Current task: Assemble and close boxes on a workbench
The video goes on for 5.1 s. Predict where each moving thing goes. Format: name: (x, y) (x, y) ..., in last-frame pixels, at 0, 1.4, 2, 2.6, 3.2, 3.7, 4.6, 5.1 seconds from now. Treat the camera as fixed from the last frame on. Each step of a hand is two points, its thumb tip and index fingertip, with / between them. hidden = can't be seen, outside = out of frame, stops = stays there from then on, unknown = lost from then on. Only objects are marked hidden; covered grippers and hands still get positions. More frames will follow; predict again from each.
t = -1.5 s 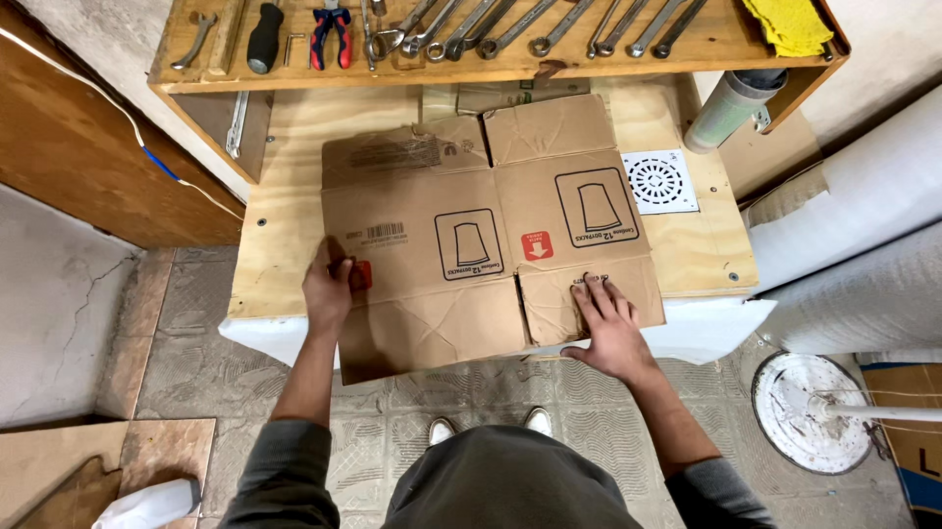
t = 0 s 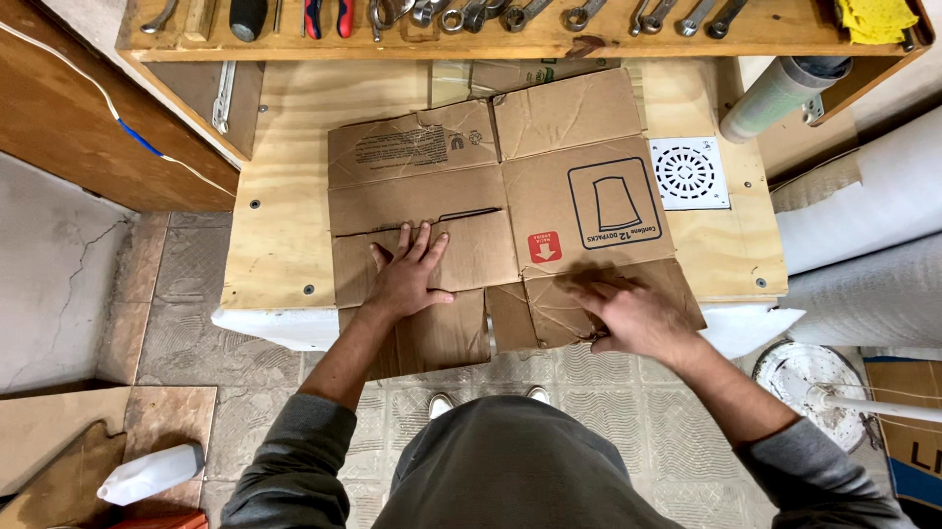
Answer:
large brown cardboard box: (503, 228) (496, 227) (492, 239) (482, 253) (506, 285) (527, 243) (540, 246) (548, 241)
left hand: (456, 300)/(446, 237) (481, 278)/(481, 227) (506, 296)/(501, 269) (453, 311)/(462, 290) (383, 372)/(406, 365) (415, 358)/(418, 361) (403, 342)/(364, 316) (438, 380)/(418, 335)
right hand: (583, 355)/(562, 288) (554, 222)/(558, 202) (518, 212)/(482, 201) (539, 151)/(489, 127) (651, 123)/(630, 91) (641, 155)/(628, 111) (642, 156)/(644, 113) (640, 153)/(684, 89)

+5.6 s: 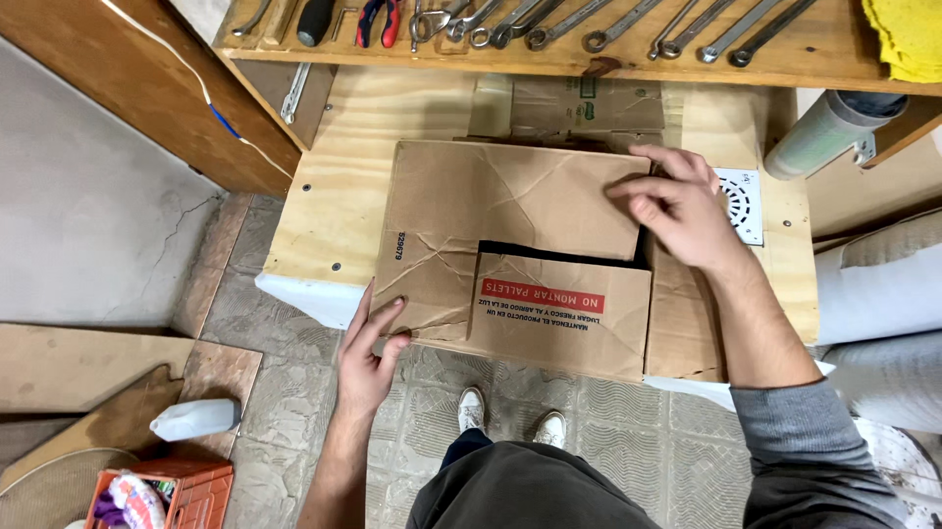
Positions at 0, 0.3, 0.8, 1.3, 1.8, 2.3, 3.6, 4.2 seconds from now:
large brown cardboard box: (537, 257) (538, 257) (537, 277) (542, 295) (505, 298) (517, 298) (514, 319) (549, 180)
left hand: (407, 338)/(399, 304) (429, 337)/(411, 301) (656, 285)/(710, 247) (705, 304)/(723, 294) (647, 242)/(659, 259) (620, 244)/(646, 277) (396, 304)/(394, 274) (404, 311)/(358, 213)
right hand: (627, 201)/(610, 192) (519, 352)/(532, 233) (466, 341)/(500, 250) (496, 349)/(536, 288) (504, 365)/(534, 346) (499, 345)/(546, 354) (591, 291)/(631, 226) (633, 335)/(667, 278)

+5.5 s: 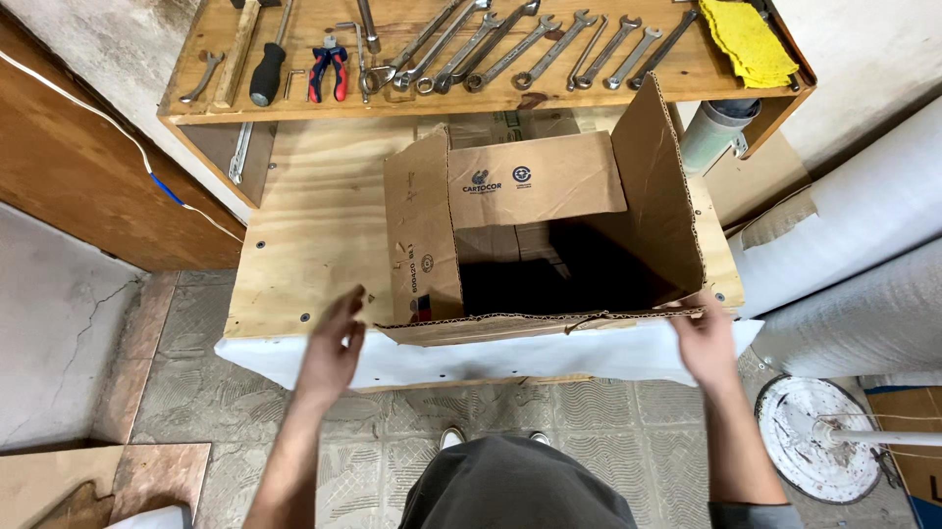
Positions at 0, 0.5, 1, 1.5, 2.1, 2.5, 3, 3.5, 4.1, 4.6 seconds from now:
large brown cardboard box: (542, 235) (535, 235) (521, 268) (526, 249) (527, 222) (521, 224) (531, 224) (530, 242) (533, 256) (534, 288)
left hand: (361, 331)/(363, 288) (521, 272)/(503, 270) (416, 389)/(424, 301) (433, 372)/(418, 316) (418, 313)/(407, 327) (411, 315)/(327, 323) (425, 323)/(431, 320) (468, 345)/(464, 314) (632, 227)/(652, 192) (676, 249)/(723, 226)
right hand: (677, 312)/(680, 287) (571, 265)/(545, 234) (598, 211)/(601, 138) (591, 108)/(604, 132) (593, 123)/(604, 145) (594, 125)/(606, 147) (598, 130)/(609, 151) (695, 94)/(628, 126) (502, 299)/(538, 267) (516, 309)/(552, 252)

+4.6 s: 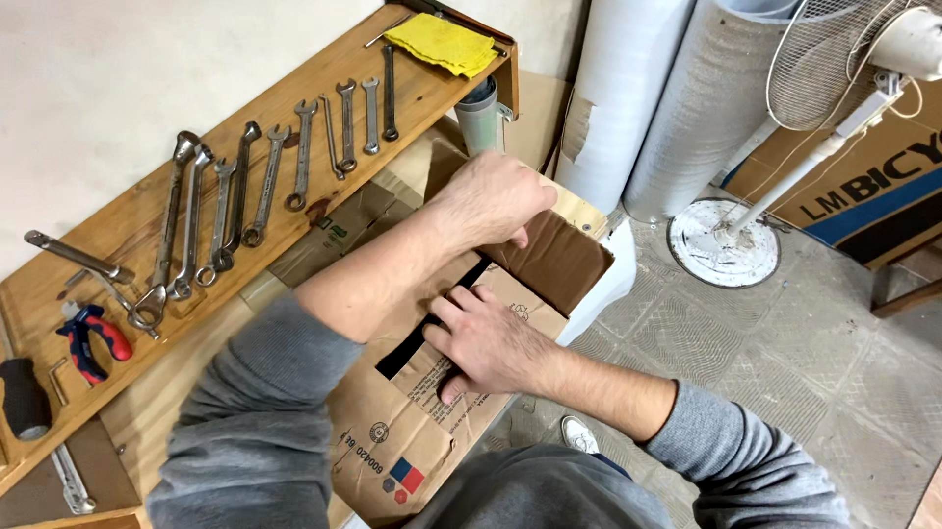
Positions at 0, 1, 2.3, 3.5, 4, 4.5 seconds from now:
large brown cardboard box: (449, 360) (434, 354) (446, 348) outside outside outside
left hand: (521, 247)/(536, 205) (452, 273)/(472, 277) (364, 418)/(331, 430) outside outside outside
right hand: (447, 410)/(433, 334) (468, 357)/(477, 355) (457, 287)/(455, 255) outside outside (254, 513)/(219, 493)

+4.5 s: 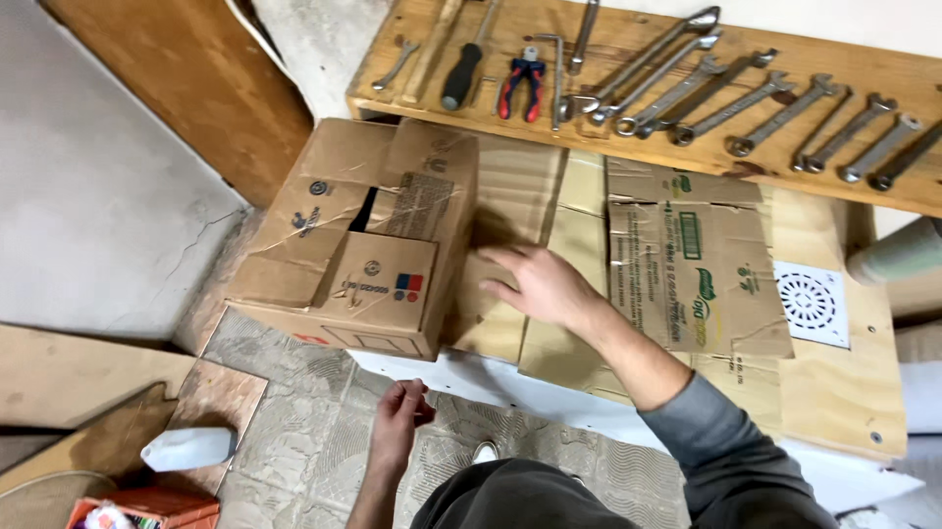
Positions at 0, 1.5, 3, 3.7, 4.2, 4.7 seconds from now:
small cardboard box with green print: (692, 262) (704, 340) (673, 350) (710, 324) (745, 319) (744, 333)
left hand: (415, 382)/(425, 396) (534, 325)/(514, 300) (599, 375)/(621, 331) (637, 299)/(611, 291) (696, 278)/(680, 273) (696, 271)/(700, 259)
right hand: (482, 289)/(477, 253) (693, 419)/(709, 390) (672, 391)/(706, 345) (707, 366)/(720, 344) (664, 402)/(678, 389) (728, 294)/(748, 253)

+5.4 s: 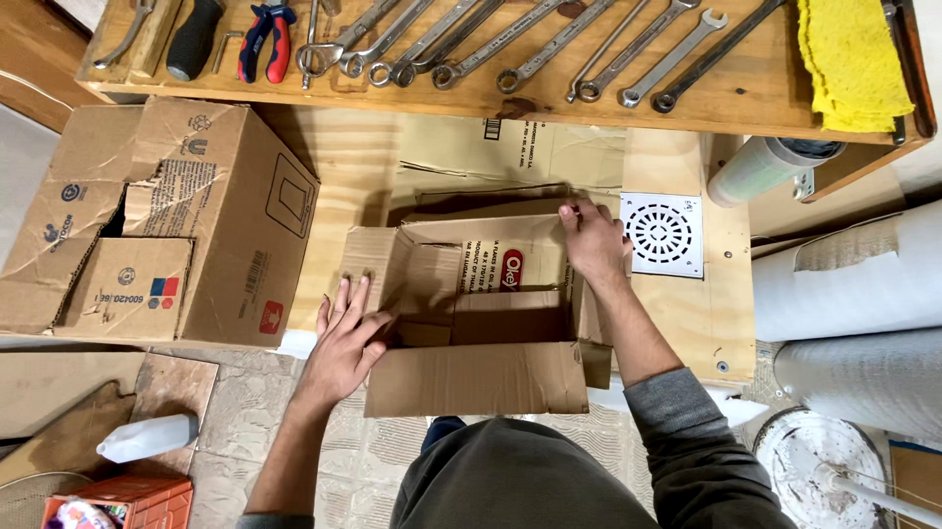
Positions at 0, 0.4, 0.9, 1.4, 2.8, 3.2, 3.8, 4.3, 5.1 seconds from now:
small cardboard box with green print: (486, 301) (474, 289) (481, 262) (480, 258) (490, 281) (487, 316) (485, 297) (491, 293) (474, 262)
left hand: (387, 344)/(393, 318) (384, 352)/(389, 302) (383, 303)/(332, 295) (379, 299)/(349, 277) (588, 343)/(628, 333) (585, 317)/(626, 312) (551, 301)/(572, 305) (467, 276)/(466, 232) (381, 324)/(357, 267)
right hand: (566, 206)/(571, 205) (573, 213)/(566, 206) (583, 216)/(599, 201) (586, 216)/(581, 226) (450, 351)/(487, 309) (458, 378)/(484, 296) (480, 366)/(499, 304) (463, 339)/(494, 274) (586, 302)/(598, 285)

